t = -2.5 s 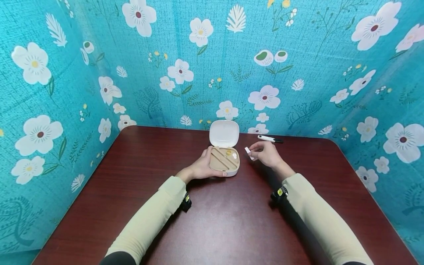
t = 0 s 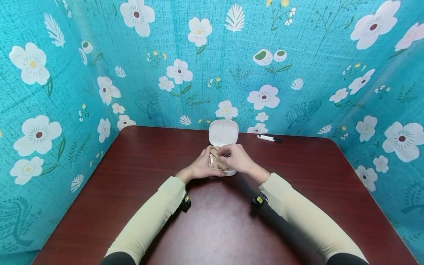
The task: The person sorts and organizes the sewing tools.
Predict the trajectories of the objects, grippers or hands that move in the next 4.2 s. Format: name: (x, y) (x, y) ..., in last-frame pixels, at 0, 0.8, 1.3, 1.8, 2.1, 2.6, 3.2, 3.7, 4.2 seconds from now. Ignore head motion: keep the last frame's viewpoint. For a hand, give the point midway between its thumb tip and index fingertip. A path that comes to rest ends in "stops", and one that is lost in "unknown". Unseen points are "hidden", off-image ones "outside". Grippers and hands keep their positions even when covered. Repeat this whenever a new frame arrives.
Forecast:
white thread snips with black cap: (269, 138) (269, 138) (269, 138) (269, 138) (269, 138) (268, 139) (267, 140) (265, 143) (265, 146)
right hand: (221, 157) (235, 154) (242, 153) (253, 146) (262, 141) (270, 138) (270, 141) (269, 143) (268, 148)

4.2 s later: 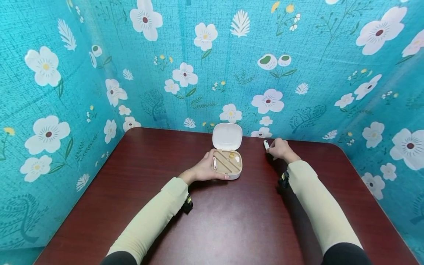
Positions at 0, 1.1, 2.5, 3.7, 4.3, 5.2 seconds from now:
white thread snips with black cap: (268, 149) (262, 151) (255, 154) (248, 157) (245, 157) (235, 156)
right hand: (272, 152) (266, 154) (259, 157) (253, 160) (249, 159) (239, 157)

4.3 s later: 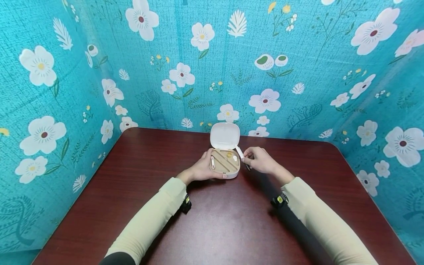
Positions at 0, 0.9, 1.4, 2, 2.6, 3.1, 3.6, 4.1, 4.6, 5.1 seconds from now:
white thread snips with black cap: (242, 157) (233, 155) (230, 156) (225, 159) stops
left hand: (225, 164) (225, 164) (226, 164) (226, 164) (226, 164) (224, 160) (217, 142) (220, 137) (219, 138) (220, 140)
right hand: (246, 159) (236, 157) (234, 157) (231, 163) (232, 163) (237, 154) (245, 135) (242, 133) (241, 135) (239, 141)

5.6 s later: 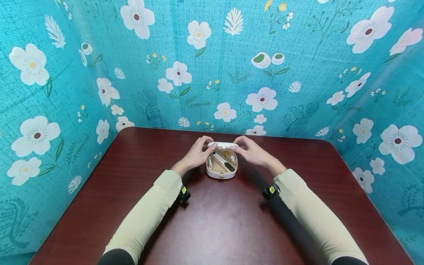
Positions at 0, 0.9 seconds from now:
white hinged lid of sewing kit box: (223, 146) (222, 156)
left hand: (218, 144) (219, 156)
right hand: (236, 146) (233, 157)

